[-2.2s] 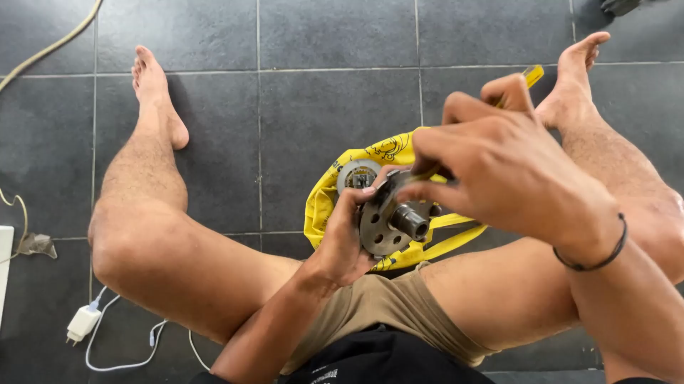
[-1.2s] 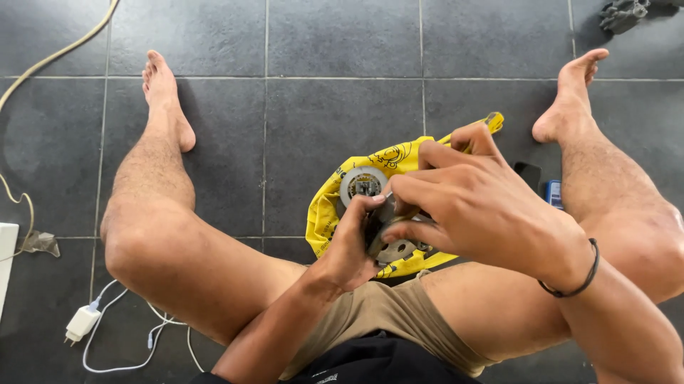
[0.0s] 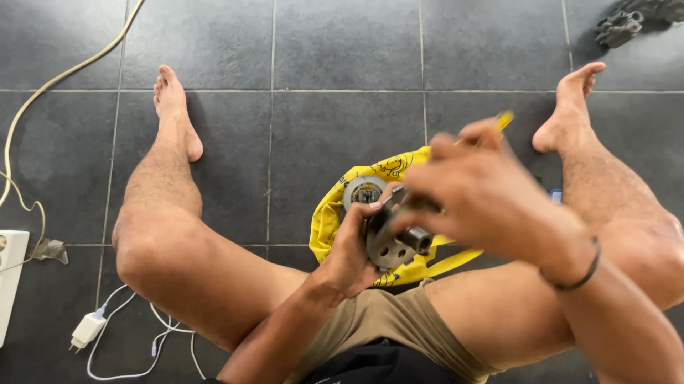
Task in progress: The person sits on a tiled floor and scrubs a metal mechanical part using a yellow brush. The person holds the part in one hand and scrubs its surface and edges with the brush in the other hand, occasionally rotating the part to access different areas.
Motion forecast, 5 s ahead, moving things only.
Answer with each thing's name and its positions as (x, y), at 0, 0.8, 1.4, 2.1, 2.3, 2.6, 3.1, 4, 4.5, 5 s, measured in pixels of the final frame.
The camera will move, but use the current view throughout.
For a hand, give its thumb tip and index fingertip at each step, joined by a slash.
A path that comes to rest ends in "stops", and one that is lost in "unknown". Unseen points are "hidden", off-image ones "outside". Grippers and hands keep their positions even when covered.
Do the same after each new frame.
yellow-handled brush: (440, 176) (455, 171) (445, 170) (453, 166) (454, 171) (456, 164) (443, 174) (452, 169) (432, 182) (438, 179)
left hand: (379, 201)/(417, 194) (380, 202)/(419, 186) (376, 202)/(410, 183) (375, 203)/(410, 185) (380, 202)/(415, 185) (380, 199)/(416, 190) (376, 201)/(415, 190) (371, 202)/(405, 185) (374, 197)/(407, 183) (379, 204)/(410, 187)
right hand: (389, 224)/(426, 207) (401, 219)/(434, 197) (397, 217)/(431, 195) (403, 210)/(442, 190) (396, 225)/(421, 202) (407, 211)/(446, 191) (394, 218)/(428, 203) (400, 217)/(432, 197) (382, 234)/(420, 211) (388, 227)/(412, 204)

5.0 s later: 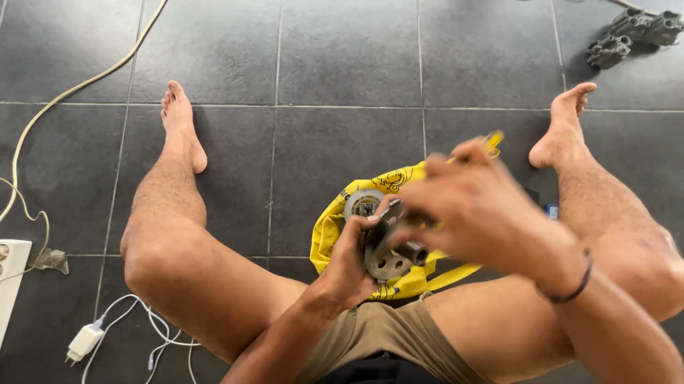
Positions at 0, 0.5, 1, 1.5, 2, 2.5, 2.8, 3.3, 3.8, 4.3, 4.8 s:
yellow-handled brush: (436, 193) (452, 181) (447, 187) (427, 209) (446, 186) (449, 183) (427, 209) (431, 196) (440, 185) stops
left hand: (379, 216)/(408, 201) (377, 220)/(408, 203) (379, 215)/(407, 197) (380, 218)/(398, 222) (379, 213)/(418, 207) (381, 217)/(418, 210) (380, 218)/(401, 229) (377, 213)/(410, 216) (371, 217)/(402, 199) (373, 219)/(410, 201) (375, 219)/(411, 204)
right hand: (388, 238)/(411, 217) (407, 226)/(441, 208) (394, 234)/(431, 216) (383, 257)/(413, 236) (397, 226)/(429, 206) (405, 227)/(436, 202) (383, 258)/(406, 232) (387, 243)/(422, 222) (393, 224)/(427, 205) (398, 227)/(432, 205) (396, 231)/(430, 209)

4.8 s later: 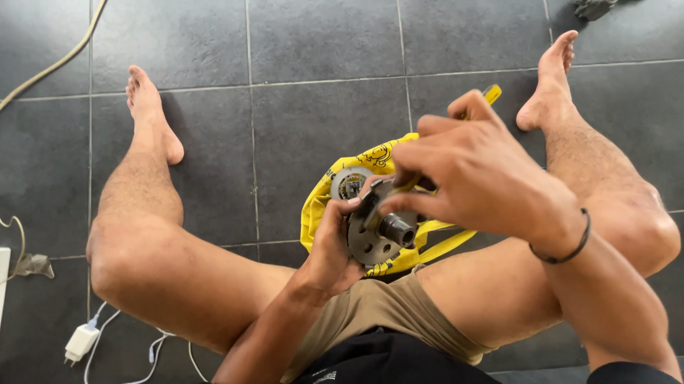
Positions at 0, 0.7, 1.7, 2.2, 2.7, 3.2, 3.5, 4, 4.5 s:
yellow-handled brush: (424, 160) (419, 170) (415, 178) (425, 164) (429, 161) (428, 163) (415, 177) (408, 187) (411, 184)
left hand: (358, 198)/(395, 179) (359, 198)/(391, 181) (362, 201)/(397, 193) (365, 199)/(400, 180) (369, 200)/(408, 181) (365, 198)/(405, 179) (366, 199)/(393, 194) (363, 200)/(394, 208) (366, 198)/(398, 205)
right hand: (378, 210)/(413, 184) (372, 223)/(409, 197) (371, 233)/(399, 207) (383, 215)/(412, 191) (386, 208)/(430, 187) (383, 216)/(423, 191) (373, 237)/(399, 206) (367, 245)/(390, 210) (372, 242)/(401, 210)

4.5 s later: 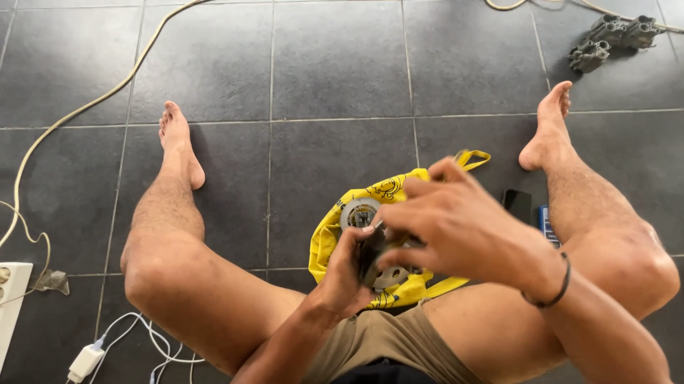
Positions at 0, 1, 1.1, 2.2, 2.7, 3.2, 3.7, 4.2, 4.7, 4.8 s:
yellow-handled brush: (413, 213) (434, 191) (425, 200) (426, 193) (434, 185) (407, 213) (418, 203) (431, 188) (430, 193) (414, 213)
left hand: (371, 226)/(401, 233) (370, 231)/(401, 210) (371, 229)/(398, 210) (365, 230)/(400, 209) (369, 225)/(401, 205) (369, 225)/(395, 234) (369, 229)/(396, 214) (368, 227)/(402, 205) (368, 228)/(399, 210) (371, 228)/(402, 236)
right hand: (377, 266)/(404, 238) (390, 240)/(422, 218) (383, 247)/(414, 225) (387, 237)/(422, 214) (384, 239)/(417, 215) (367, 258)/(396, 237) (377, 250)/(407, 228) (393, 233)/(427, 209) (389, 239)/(425, 220) (375, 264)/(398, 241)

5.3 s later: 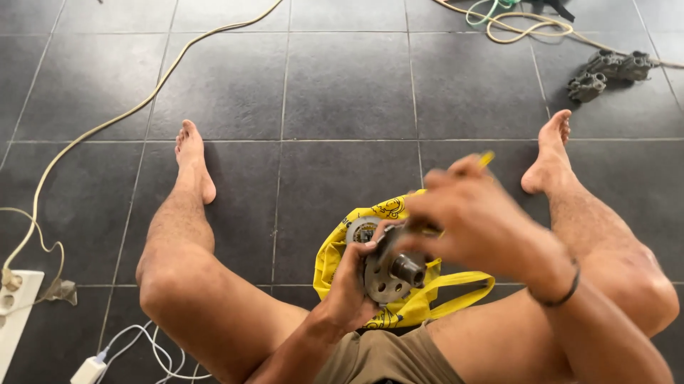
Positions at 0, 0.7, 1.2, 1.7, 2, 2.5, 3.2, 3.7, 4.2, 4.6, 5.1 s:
round metal part with holes and shaft: (393, 268) (393, 267) (395, 273) (392, 273) (394, 269) (390, 271) (392, 273) (391, 271) (391, 260) (394, 244) (416, 225)
yellow-handled brush: (432, 211) (434, 209) (429, 222) (422, 222) (434, 206) (425, 214) (423, 225) (418, 231) (423, 218) (427, 194) (469, 159)
left hand: (375, 240)/(405, 226) (370, 244)/(402, 225) (375, 243)/(407, 226) (375, 244)/(402, 231) (371, 244)/(404, 224) (369, 244)/(403, 226) (376, 245)/(402, 232) (378, 245)/(404, 234) (373, 237)/(402, 221) (375, 221)/(405, 203) (390, 203)/(421, 189)
right hand: (392, 247)/(426, 235) (395, 250)/(431, 232) (387, 265)/(415, 246) (384, 270)/(407, 246) (396, 243)/(435, 228) (388, 256)/(419, 235) (385, 270)/(402, 245) (381, 278)/(411, 258) (393, 253)/(413, 237) (387, 242)/(420, 223) (430, 189)/(468, 174)

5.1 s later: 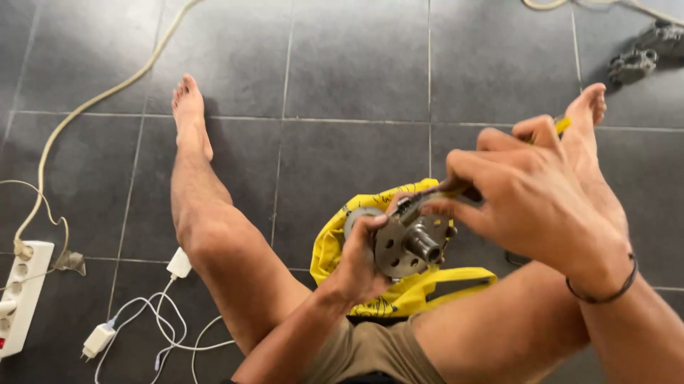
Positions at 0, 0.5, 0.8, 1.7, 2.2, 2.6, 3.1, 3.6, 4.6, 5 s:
round metal part with holes and shaft: (410, 241) (368, 213) (371, 206) (381, 316) (362, 306) (349, 297) (341, 277) (335, 223) (374, 213) (372, 237)
yellow-handled brush: (476, 179) (554, 174) (489, 191) (447, 315) (553, 285) (540, 296) (679, 293) (544, 220) (426, 167) (418, 189)
left hand: (385, 215)/(420, 200) (335, 195)/(378, 167) (343, 186)/(362, 176) (355, 294)/(401, 272) (323, 290)/(352, 280) (313, 290)/(337, 275) (301, 277)/(325, 239) (286, 211)/(335, 169) (328, 159)/(401, 166) (326, 188)/(401, 187)
right hand: (428, 209)/(472, 195) (521, 168)/(534, 166) (475, 196)/(477, 179) (404, 322)/(429, 326) (540, 279)/(535, 285) (493, 269)/(533, 248) outside (478, 237)/(519, 217) (376, 198)/(420, 175) (372, 228)/(415, 202)

